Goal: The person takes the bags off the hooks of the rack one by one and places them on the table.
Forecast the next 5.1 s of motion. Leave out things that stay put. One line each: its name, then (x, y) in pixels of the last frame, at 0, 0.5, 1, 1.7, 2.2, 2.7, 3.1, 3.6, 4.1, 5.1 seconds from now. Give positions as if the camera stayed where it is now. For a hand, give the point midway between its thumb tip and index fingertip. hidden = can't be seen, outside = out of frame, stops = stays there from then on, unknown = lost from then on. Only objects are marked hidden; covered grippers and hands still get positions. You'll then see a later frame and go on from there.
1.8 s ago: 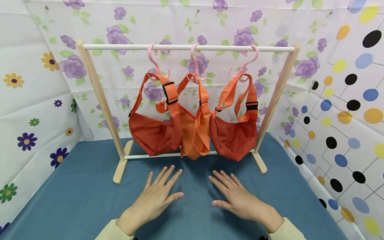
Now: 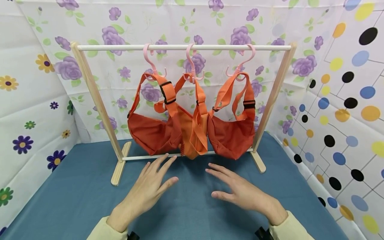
left hand: (176, 166) (175, 162) (174, 157) (173, 150) (171, 146) (170, 143) (168, 141) (166, 136) (164, 132) (160, 124)
right hand: (205, 180) (204, 176) (204, 171) (204, 165) (204, 163) (205, 160) (204, 157) (202, 153) (199, 149) (196, 141)

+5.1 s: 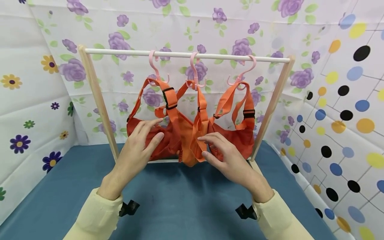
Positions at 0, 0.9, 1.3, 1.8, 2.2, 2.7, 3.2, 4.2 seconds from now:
left hand: (162, 127) (160, 112) (159, 105) (157, 97) (153, 90) (151, 80) (151, 66) (153, 55)
right hand: (198, 146) (195, 139) (192, 134) (190, 126) (188, 123) (184, 116) (184, 112) (178, 107)

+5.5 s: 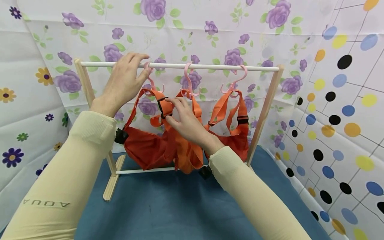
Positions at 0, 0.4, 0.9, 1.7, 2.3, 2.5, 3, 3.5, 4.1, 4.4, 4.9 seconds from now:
red-orange shoulder bag with orange strap: (149, 145) (150, 144) (149, 149) (147, 150) (149, 149) (149, 149) (152, 149) (150, 147) (148, 153) (150, 156) (150, 160)
right hand: (164, 108) (162, 105) (161, 103) (161, 103) (161, 104) (161, 104) (160, 98) (156, 93) (151, 95) (151, 96) (152, 99)

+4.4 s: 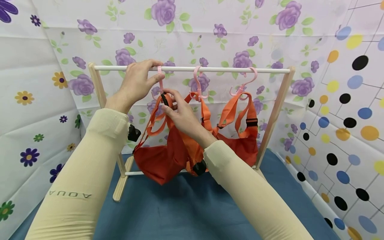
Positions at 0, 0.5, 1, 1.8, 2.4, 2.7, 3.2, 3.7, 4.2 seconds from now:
left hand: (162, 71) (163, 70) (162, 69) (138, 100) (141, 126) (144, 141) (144, 151) (145, 148) (131, 143)
right hand: (161, 98) (162, 101) (162, 103) (164, 104) (164, 104) (164, 103) (166, 104) (167, 103) (176, 106)

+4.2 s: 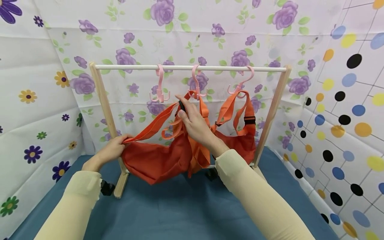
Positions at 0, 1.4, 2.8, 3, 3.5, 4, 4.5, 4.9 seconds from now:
red-orange shoulder bag with orange strap: (157, 157) (148, 155) (144, 154) (144, 155) (142, 159) (142, 163) (137, 163) (135, 168)
left hand: (132, 141) (113, 136) (105, 136) (105, 135) (104, 140) (104, 147) (100, 144) (96, 143)
right hand: (175, 104) (182, 129) (183, 138) (184, 139) (185, 136) (186, 137) (181, 142) (178, 146)

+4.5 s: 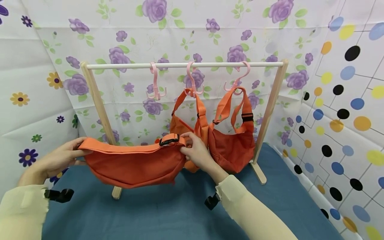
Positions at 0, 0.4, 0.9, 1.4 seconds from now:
red-orange shoulder bag with orange strap: (134, 164) (131, 168) (122, 175) (114, 185)
left hand: (96, 145) (92, 144) (83, 150) (72, 161)
right hand: (178, 142) (175, 145) (168, 153) (161, 163)

